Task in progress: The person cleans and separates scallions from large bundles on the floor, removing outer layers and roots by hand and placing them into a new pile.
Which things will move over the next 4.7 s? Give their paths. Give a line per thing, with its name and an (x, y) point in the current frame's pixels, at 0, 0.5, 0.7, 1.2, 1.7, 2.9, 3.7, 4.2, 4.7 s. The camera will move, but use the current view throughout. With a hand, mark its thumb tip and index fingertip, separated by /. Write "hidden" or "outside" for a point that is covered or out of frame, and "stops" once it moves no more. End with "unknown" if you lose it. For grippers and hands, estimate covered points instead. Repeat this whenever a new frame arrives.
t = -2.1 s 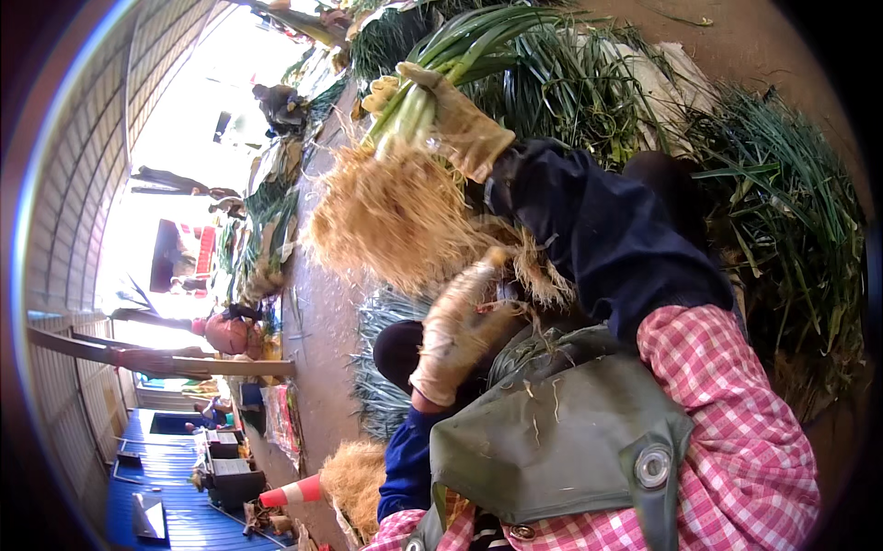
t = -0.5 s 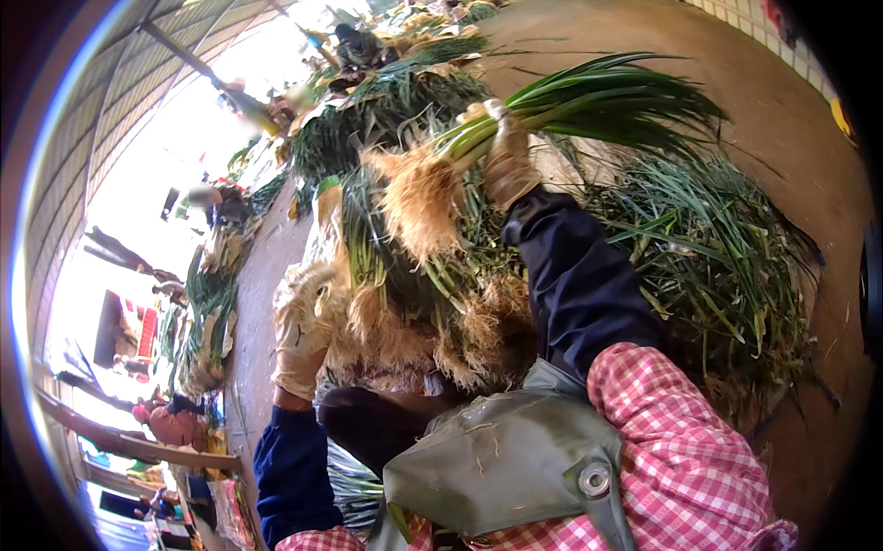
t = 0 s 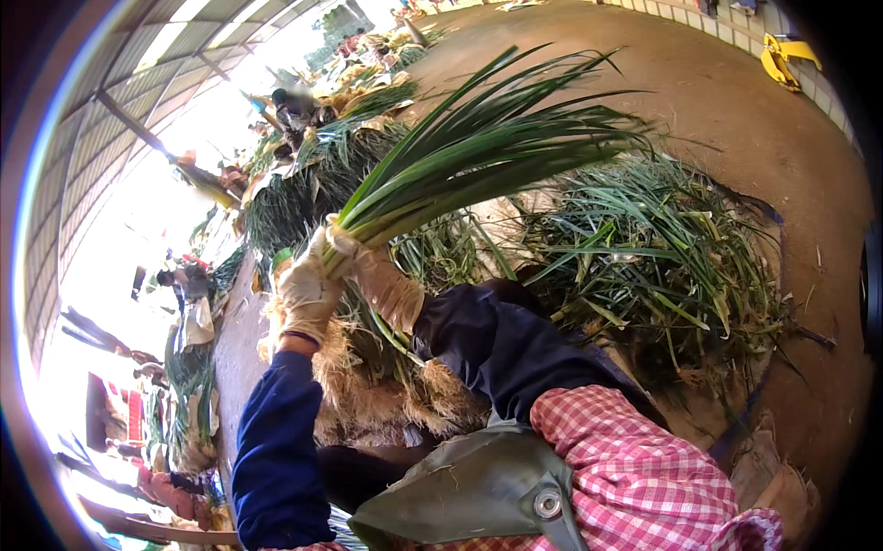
large bunch of cleaned scallions: (414, 186) (343, 161) (303, 129) (272, 21) (395, 25) (257, 90) (199, 164) (172, 259) (252, 542)
left hand: (343, 263)/(322, 233) (227, 202)/(228, 187) (158, 180)/(153, 169) (145, 84)/(144, 79) (165, 93)/(172, 63) (78, 242)/(70, 220) (71, 280)/(63, 255) (86, 365)/(82, 353) outside
right hand: (340, 231)/(330, 221) (463, 161)/(452, 156) (560, 160)/(567, 158) (531, 173)/(517, 173) (387, 82)/(410, 68) (525, 168)/(537, 155) (626, 204)/(638, 190) (541, 211)/(545, 197) (545, 201)/(546, 200)

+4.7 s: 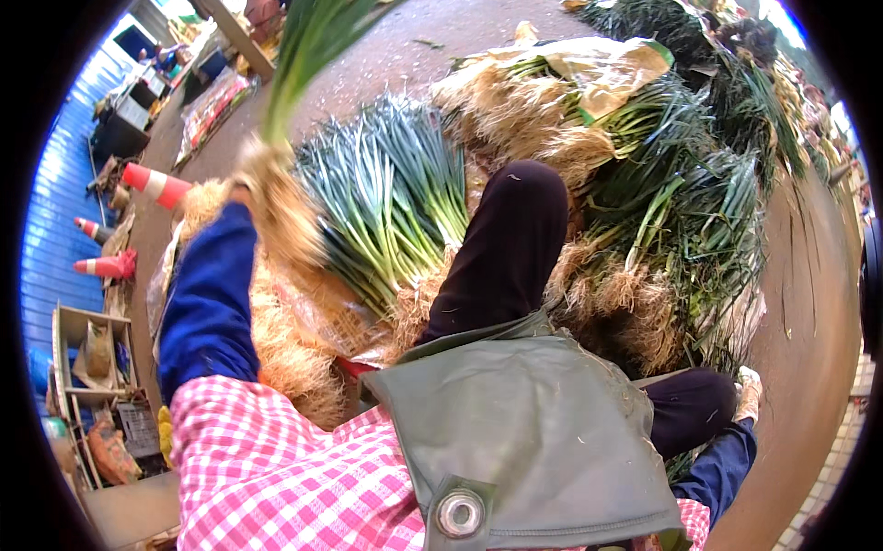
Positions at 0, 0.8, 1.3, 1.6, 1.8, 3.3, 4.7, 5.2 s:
large bunch of cleaned scallions: (287, 90) (416, 201) (405, 201) hidden hidden hidden hidden hidden
small handful of scallions: hidden hidden hidden (662, 207) (653, 210) (733, 161) (649, 200) (669, 220)
left hand: (282, 148)/(278, 143) (444, 236)/(446, 241) (418, 234)/(421, 239) (399, 157)/(400, 143) (459, 89)/(463, 72) (739, 186)/(739, 202) (615, 220)/(619, 236) (629, 236)/(636, 248)
right hand: (744, 369)/(743, 366) (744, 327)/(742, 326) (731, 311)/(725, 297) (644, 239)/(650, 246) (628, 233)/(640, 242) (818, 185)/(792, 157) (654, 250)/(675, 242) (695, 279)/(688, 275)

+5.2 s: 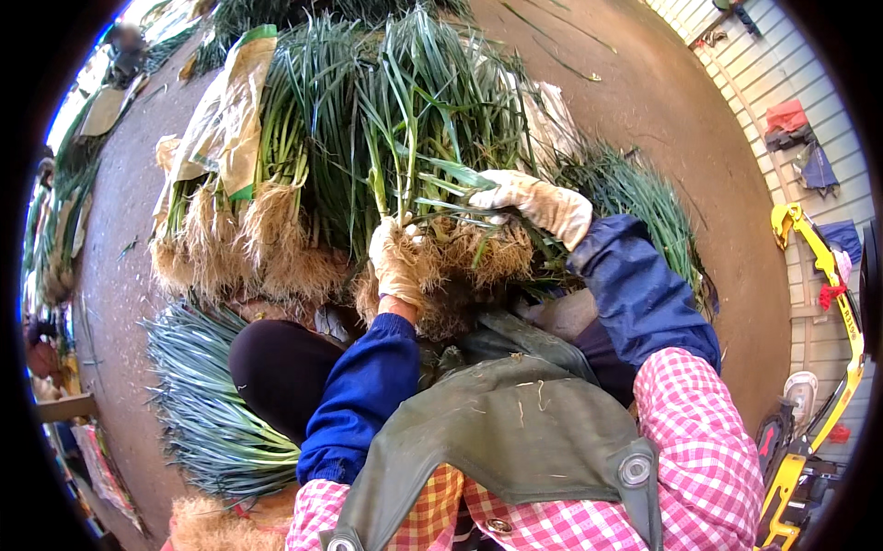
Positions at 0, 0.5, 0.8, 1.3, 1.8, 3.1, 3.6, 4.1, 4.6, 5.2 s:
small handful of scallions: (397, 172) (426, 169) (429, 176) (430, 180) (433, 199) (420, 186) (410, 181) (416, 213) (402, 163) (427, 207)
peeled scallion leaf: hidden hidden hidden hidden hidden hidden (383, 141) (318, 293) (705, 212) hidden
left hand: (387, 218)/(404, 217) (417, 209)/(428, 209) (420, 215)/(434, 215) (434, 224)/(441, 227) (420, 227)/(432, 226) (413, 224)/(422, 217) (417, 224)/(429, 227) (407, 222)/(420, 220) (382, 193)/(406, 176) (426, 261)/(434, 262)
right hand: (475, 201)/(466, 197) (717, 192)/(709, 180) (665, 225)/(669, 219) (441, 210)/(459, 208) (436, 248)/(426, 255) (427, 191)/(426, 194) (405, 199)/(418, 201) (402, 317)/(396, 310) (704, 253)/(711, 249) (446, 225)/(439, 237)

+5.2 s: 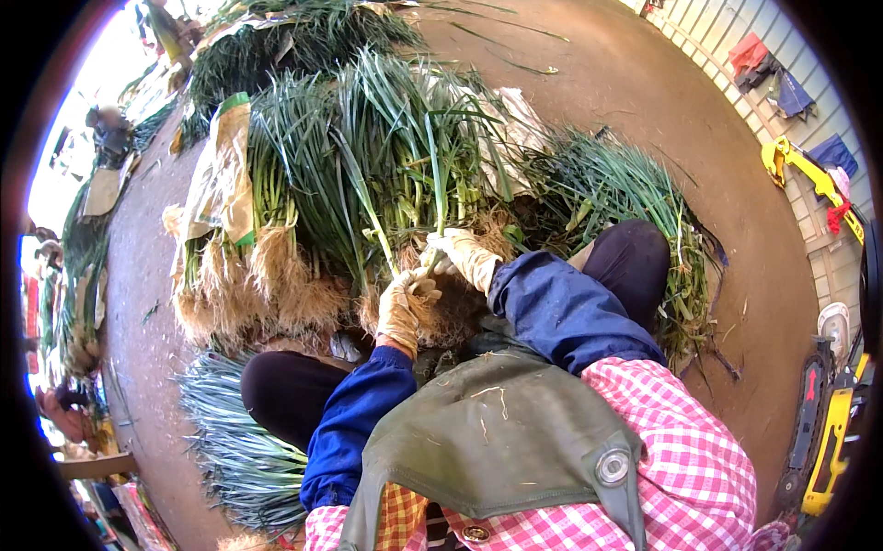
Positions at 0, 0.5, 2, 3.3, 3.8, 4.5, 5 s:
small handful of scallions: (411, 220) (429, 220) (446, 215) (412, 215) (414, 197) (399, 208) (295, 214)
left hand: (419, 267)/(427, 267) (419, 265)/(429, 270) (472, 279)/(490, 296) (460, 267)/(478, 272) (450, 262)/(457, 272) (407, 246)/(429, 246) (332, 246)/(351, 255)
right hand: (432, 233)/(429, 245) (457, 216)/(459, 219) (442, 199)/(421, 214) (651, 163)/(659, 161) (430, 211)/(433, 205) (480, 289)/(483, 293) (464, 304)/(462, 292)

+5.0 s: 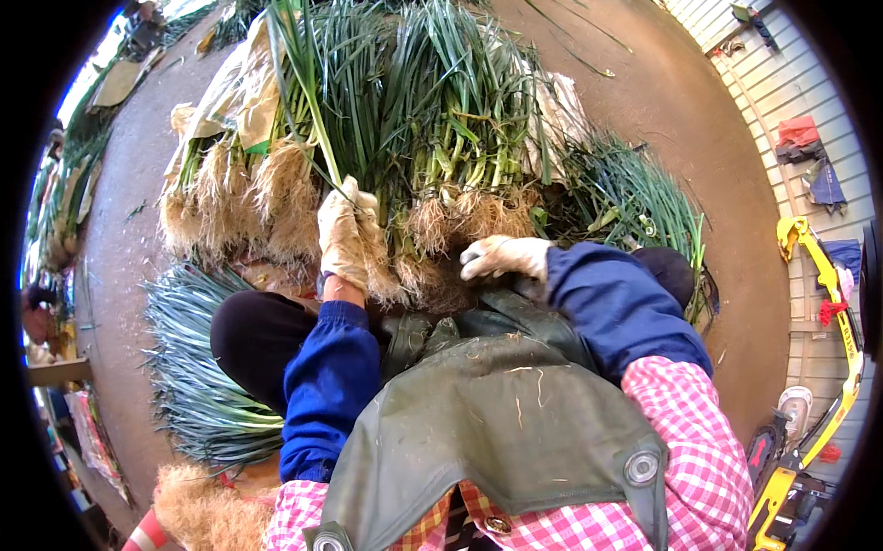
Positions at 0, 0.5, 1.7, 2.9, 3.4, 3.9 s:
small handful of scallions: (320, 131) (320, 172) (296, 74) (383, 174) (387, 157) (406, 166)
bundle of unpeeled scallions: (379, 117) (369, 148) (436, 137) (446, 120) (454, 123) (451, 131)
left hand: (352, 176)/(370, 191) (362, 236)/(353, 238) (290, 112)/(307, 104) (436, 216)/(439, 217) (405, 199)/(435, 195) (418, 213)/(444, 212)
right hand: (470, 272)/(469, 260) (399, 263)/(394, 273) (491, 133)/(505, 120) (426, 183)/(425, 195) (495, 137)/(503, 143) (417, 185)/(424, 181)

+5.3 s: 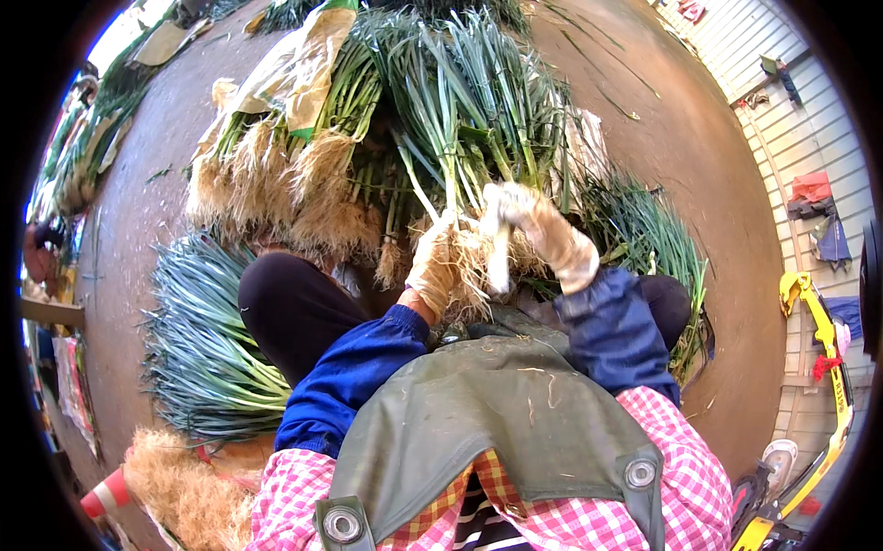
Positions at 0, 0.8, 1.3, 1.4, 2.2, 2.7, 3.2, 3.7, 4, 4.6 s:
small handful of scallions: (441, 179) (434, 176) (441, 179) (437, 180) (475, 174) (452, 168) (452, 184) (457, 171) stops
peeled scallion leaf: hidden (485, 112) (389, 195) (371, 277) hidden hidden hidden hidden hidden hidden
left hand: (452, 212)/(469, 216) (432, 210)/(457, 215) (460, 225)/(469, 231) (466, 221)/(469, 228) (493, 227)/(498, 228) (451, 207)/(471, 209) (459, 216)/(471, 222) (475, 223)/(481, 229) (472, 228)/(477, 235) (473, 199)/(484, 204)
right hand: (494, 208)/(492, 215) (460, 176)/(451, 185) (459, 254)/(461, 270) (444, 322)/(451, 330) (476, 172)/(477, 174) (470, 211)/(458, 211) (455, 266)/(455, 279) (463, 128)/(468, 122) (452, 132)/(457, 138) (716, 242)/(721, 225)

